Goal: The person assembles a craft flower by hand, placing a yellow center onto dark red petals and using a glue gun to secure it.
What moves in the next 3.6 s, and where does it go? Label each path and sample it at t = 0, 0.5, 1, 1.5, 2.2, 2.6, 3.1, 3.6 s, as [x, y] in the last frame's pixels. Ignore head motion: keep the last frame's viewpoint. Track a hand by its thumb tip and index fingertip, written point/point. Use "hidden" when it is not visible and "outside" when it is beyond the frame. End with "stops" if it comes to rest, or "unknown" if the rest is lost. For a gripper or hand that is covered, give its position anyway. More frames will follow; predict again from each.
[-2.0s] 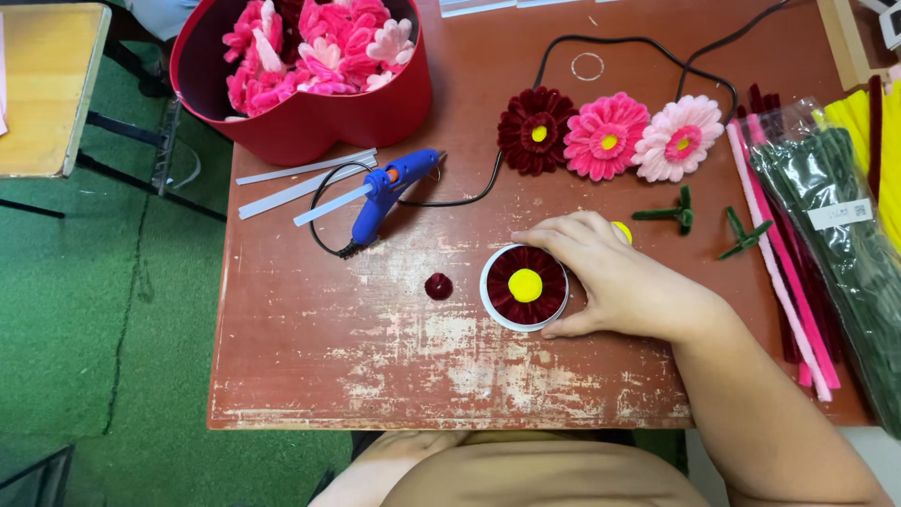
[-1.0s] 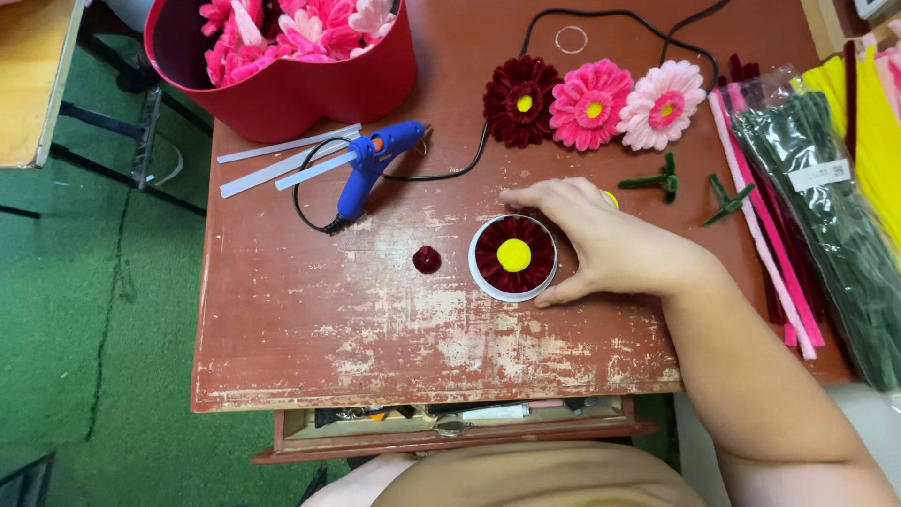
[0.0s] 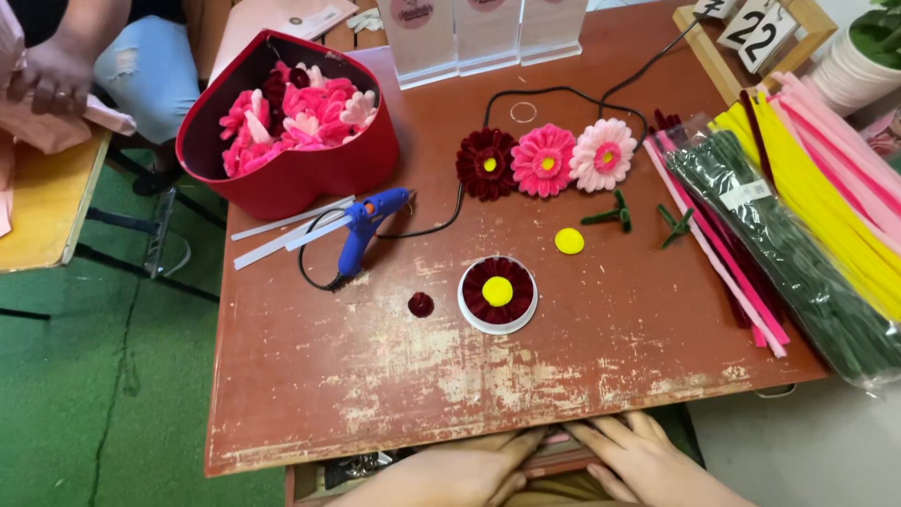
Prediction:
wooden desk drawer: [408, 468] [419, 470] [420, 471] [438, 472] [446, 475] [449, 469] [446, 460] [464, 451]
left hand: [526, 488]/[559, 427] [561, 493]/[557, 428] [561, 472]/[547, 434] [549, 492]/[537, 432] [547, 466]/[554, 427] [568, 460]/[556, 416] [575, 489]/[564, 418] outside/[491, 498]
right hand: [592, 473]/[563, 426] [586, 488]/[566, 433] [581, 475]/[559, 447] [589, 499]/[572, 475] outside/[575, 488] outside/[574, 486] outside/[575, 481] [577, 489]/[586, 479]

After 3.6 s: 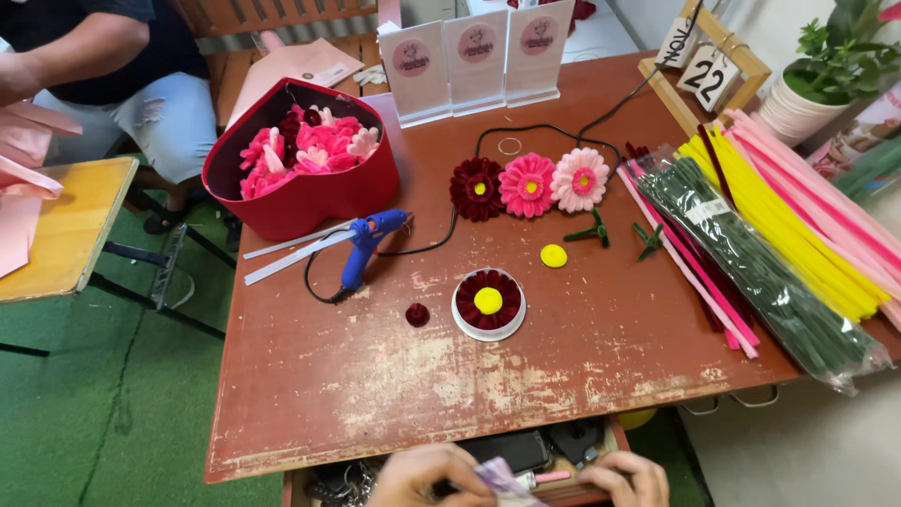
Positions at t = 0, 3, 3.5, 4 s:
right hand: [567, 491]/[577, 482] [572, 462]/[574, 472] [627, 438]/[629, 434] [615, 451]/[614, 428]

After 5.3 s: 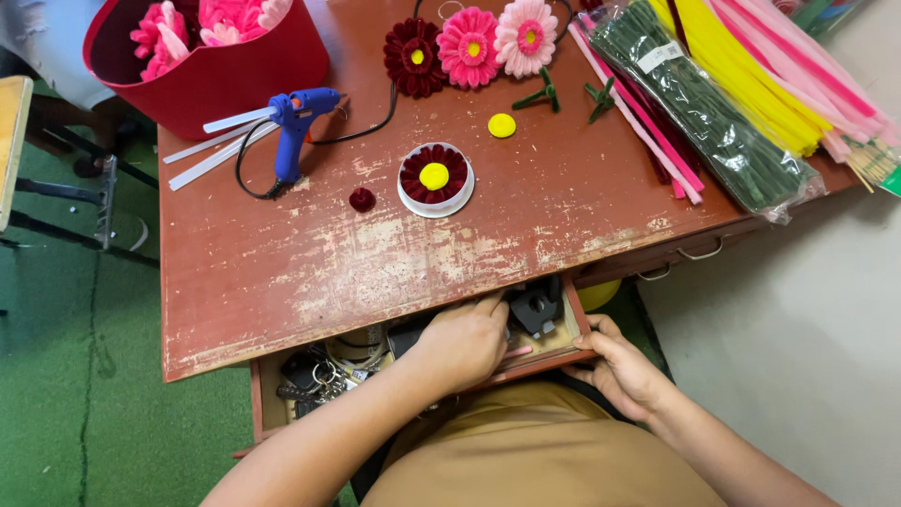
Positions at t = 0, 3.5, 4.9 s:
left hand: [519, 346]/[500, 326] outside [435, 171]/[425, 158]
right hand: [582, 349]/[581, 338] [700, 354]/[689, 356] [437, 213]/[428, 131]

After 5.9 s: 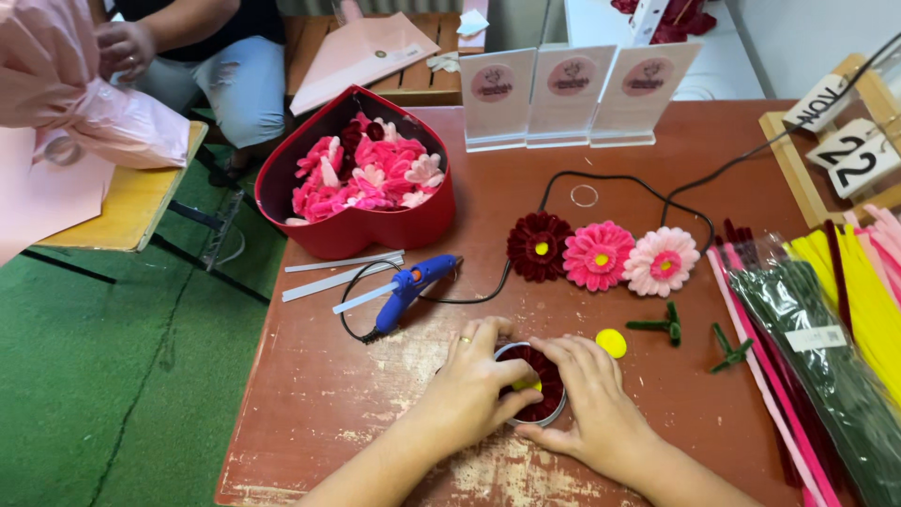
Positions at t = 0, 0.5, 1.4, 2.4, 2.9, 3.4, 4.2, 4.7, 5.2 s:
white ring mold: [528, 384] [528, 384] [527, 385] [522, 372] [626, 418] [629, 410] stops
small dark red pipe-cleaner petal ring: [443, 371] [443, 371] [443, 371] [443, 371] [443, 371] [443, 371] [443, 371] [451, 382] [544, 319]
left hand: [538, 403]/[528, 387] [526, 403]/[515, 382] [506, 362]/[508, 357] [506, 390]/[526, 376] [532, 435]/[540, 365] [517, 427]/[536, 359] [457, 366]/[475, 351] [455, 394]/[453, 385] [497, 309]/[524, 315]
right hand: [519, 438]/[536, 353] [518, 440]/[534, 354] [522, 443]/[536, 348] [522, 432]/[555, 342] [637, 482]/[672, 399] [612, 466]/[638, 395] [531, 421]/[523, 363] [560, 385]/[559, 343] [557, 333]/[556, 324]

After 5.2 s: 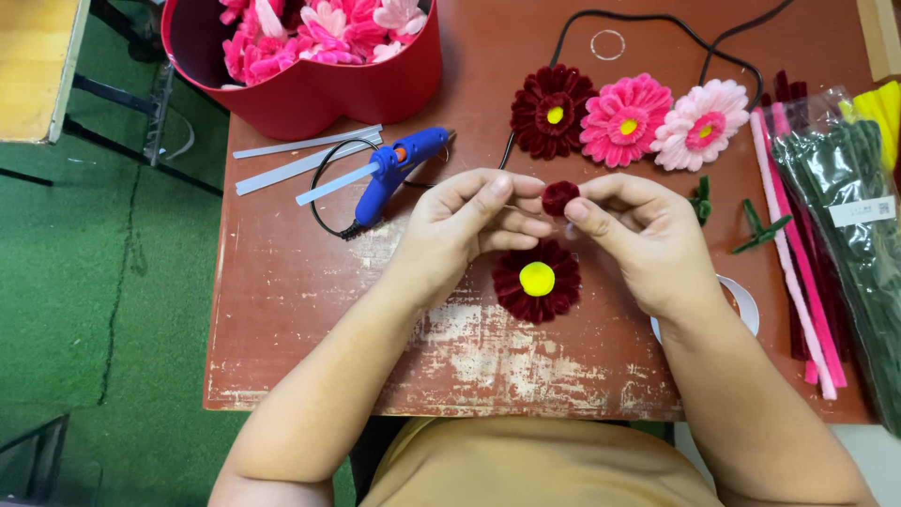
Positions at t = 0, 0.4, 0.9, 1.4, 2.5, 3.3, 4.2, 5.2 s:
small dark red pipe-cleaner petal ring: [560, 199] [552, 211] [560, 215] [547, 222] [549, 210] [553, 222] stops
left hand: [509, 188]/[541, 194] [544, 231]/[544, 206] [525, 219]/[532, 186] [541, 231]/[540, 217] [548, 222]/[545, 205] [546, 229]/[544, 219] [546, 224]/[542, 203] [543, 223]/[547, 205]
right hand: [578, 215]/[575, 204] [568, 227]/[568, 215] [579, 232]/[574, 220] [560, 238]/[559, 226] [565, 233]/[565, 206] [565, 238]/[568, 227] [570, 237]/[570, 219] [575, 232]/[569, 228]

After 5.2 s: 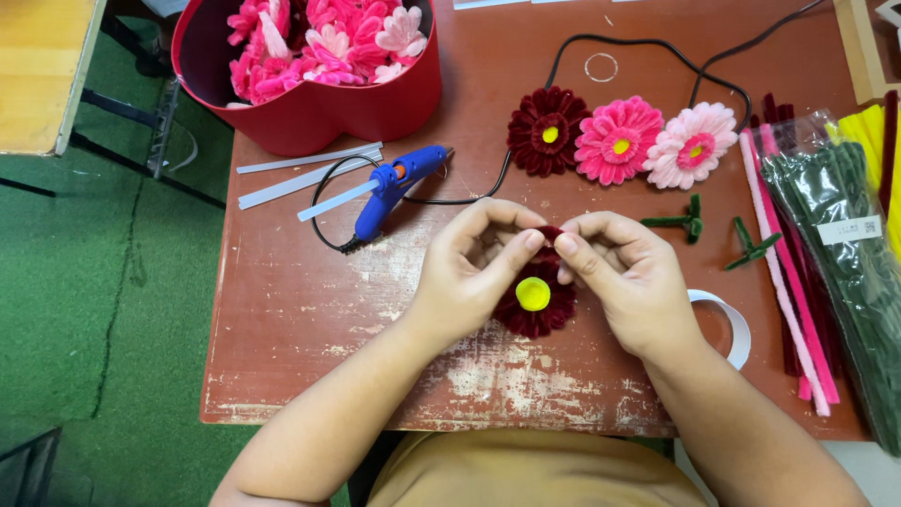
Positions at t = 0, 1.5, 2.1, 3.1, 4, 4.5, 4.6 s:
small dark red pipe-cleaner petal ring: [548, 237] [549, 232] [550, 235] [547, 245] [546, 232] [539, 253] [535, 253]
left hand: [537, 242]/[540, 224] [538, 250]/[539, 238] [532, 245]/[539, 249] [546, 259]/[543, 244] [540, 244]/[535, 222] [542, 258]/[541, 244] [542, 257]/[539, 246]
right hand: [568, 250]/[562, 246] [568, 249]/[564, 240] [567, 254]/[567, 253] [557, 259]/[561, 244] [570, 252]/[571, 237] [557, 257]/[551, 267] [554, 260]/[545, 271]

